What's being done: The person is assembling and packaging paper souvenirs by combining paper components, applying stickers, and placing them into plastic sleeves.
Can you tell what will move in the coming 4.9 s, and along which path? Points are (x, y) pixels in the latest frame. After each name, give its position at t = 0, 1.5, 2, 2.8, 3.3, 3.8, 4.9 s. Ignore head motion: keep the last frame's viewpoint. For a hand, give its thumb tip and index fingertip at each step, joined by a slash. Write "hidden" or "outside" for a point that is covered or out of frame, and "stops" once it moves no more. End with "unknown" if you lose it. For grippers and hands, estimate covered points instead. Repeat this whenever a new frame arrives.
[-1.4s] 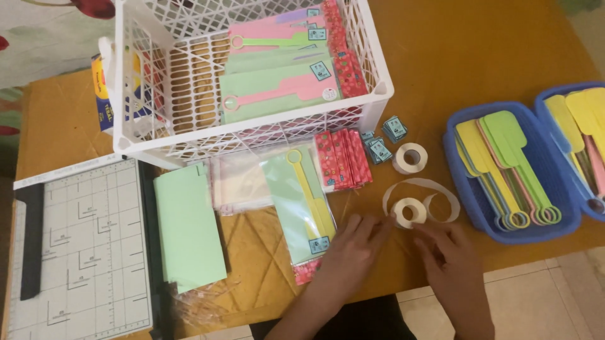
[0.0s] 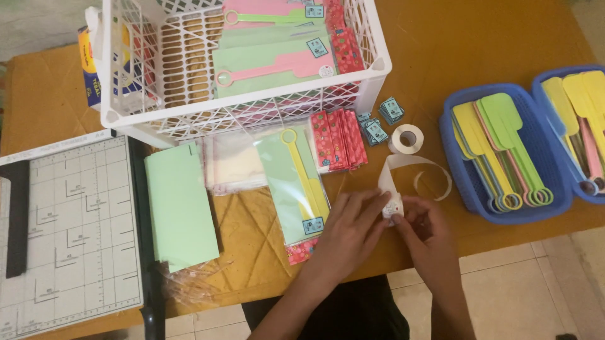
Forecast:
white sticker roll with trailing backing strip: (393, 207) (396, 204) (397, 205) (392, 207) (405, 201) stops
small round white sticker: hidden hidden hidden hidden hidden (318, 238) (315, 250)
left hand: (388, 219)/(389, 195) (395, 210)/(393, 203) (395, 208)/(392, 201) (384, 198)/(378, 199) (343, 206)/(339, 207) (325, 247)/(316, 245) (307, 253)/(305, 256)
right hand: (395, 218)/(400, 201) (400, 218)/(400, 209) (399, 216)/(400, 210) (393, 218)/(402, 207) (396, 217)/(393, 206) (346, 242)/(346, 248) (322, 251)/(319, 251)

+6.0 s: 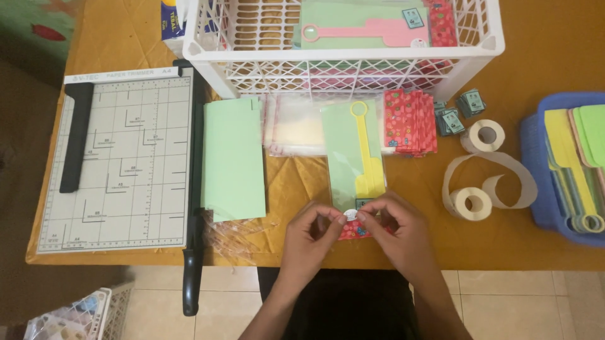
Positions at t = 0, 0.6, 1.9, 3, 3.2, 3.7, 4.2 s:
left hand: (345, 218)/(345, 219) (342, 213)/(339, 217) (340, 207)/(334, 216) (330, 201)/(321, 207) (341, 206)/(321, 208) (332, 198)/(323, 210) (342, 215)/(329, 199)
right hand: (357, 216)/(360, 220) (353, 212)/(357, 215) (349, 205)/(357, 213) (353, 206)/(359, 204) (349, 210)/(359, 207) (370, 212)/(372, 208) (375, 206)/(384, 191)

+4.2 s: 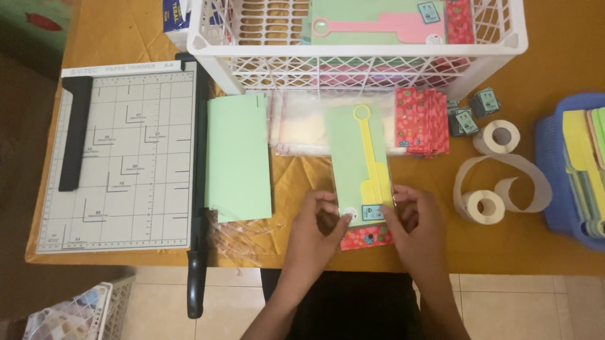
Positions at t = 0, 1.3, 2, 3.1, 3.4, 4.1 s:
plastic sleeve with green card and yellow paper piece: (360, 177) (367, 190) (352, 175) (346, 195) (364, 193) (379, 199)
small round white sticker: (350, 214) (346, 233) (353, 226) (389, 218) (409, 213) (423, 220)
left hand: (350, 218)/(337, 200) (352, 230)/(344, 231) (352, 224)/(350, 225) (313, 197)/(311, 188) (335, 201)/(332, 191) (314, 205)/(325, 212)
right hand: (384, 208)/(393, 193) (389, 216)/(383, 216) (389, 220)/(383, 206) (405, 224)/(406, 192) (408, 210)/(409, 198) (422, 215)/(428, 195)

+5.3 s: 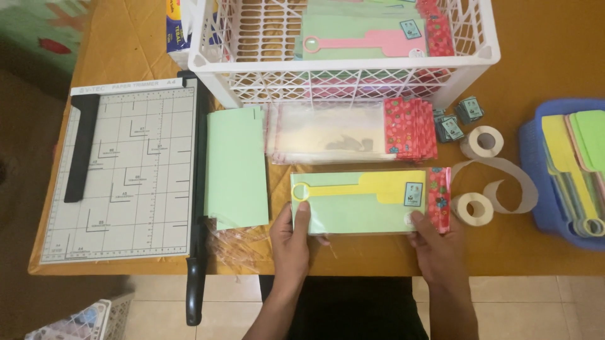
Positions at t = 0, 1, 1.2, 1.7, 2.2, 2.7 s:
plastic sleeve with green card and yellow paper piece: (371, 201) (369, 202) (367, 200) (377, 192) (389, 172) (385, 154)
small round white sticker: (411, 219) (412, 221) (411, 219) (422, 209) (437, 189) (435, 172)
left hand: (304, 205)/(319, 210) (304, 208)/(318, 203) (305, 207)/(316, 203) (312, 200)/(324, 200) (306, 178)/(332, 175) (299, 157)/(316, 146)
right hand: (413, 213)/(417, 200) (421, 215)/(414, 202) (421, 213)/(412, 201) (434, 209)/(424, 192) (450, 190)/(438, 174) (449, 174)/(436, 160)

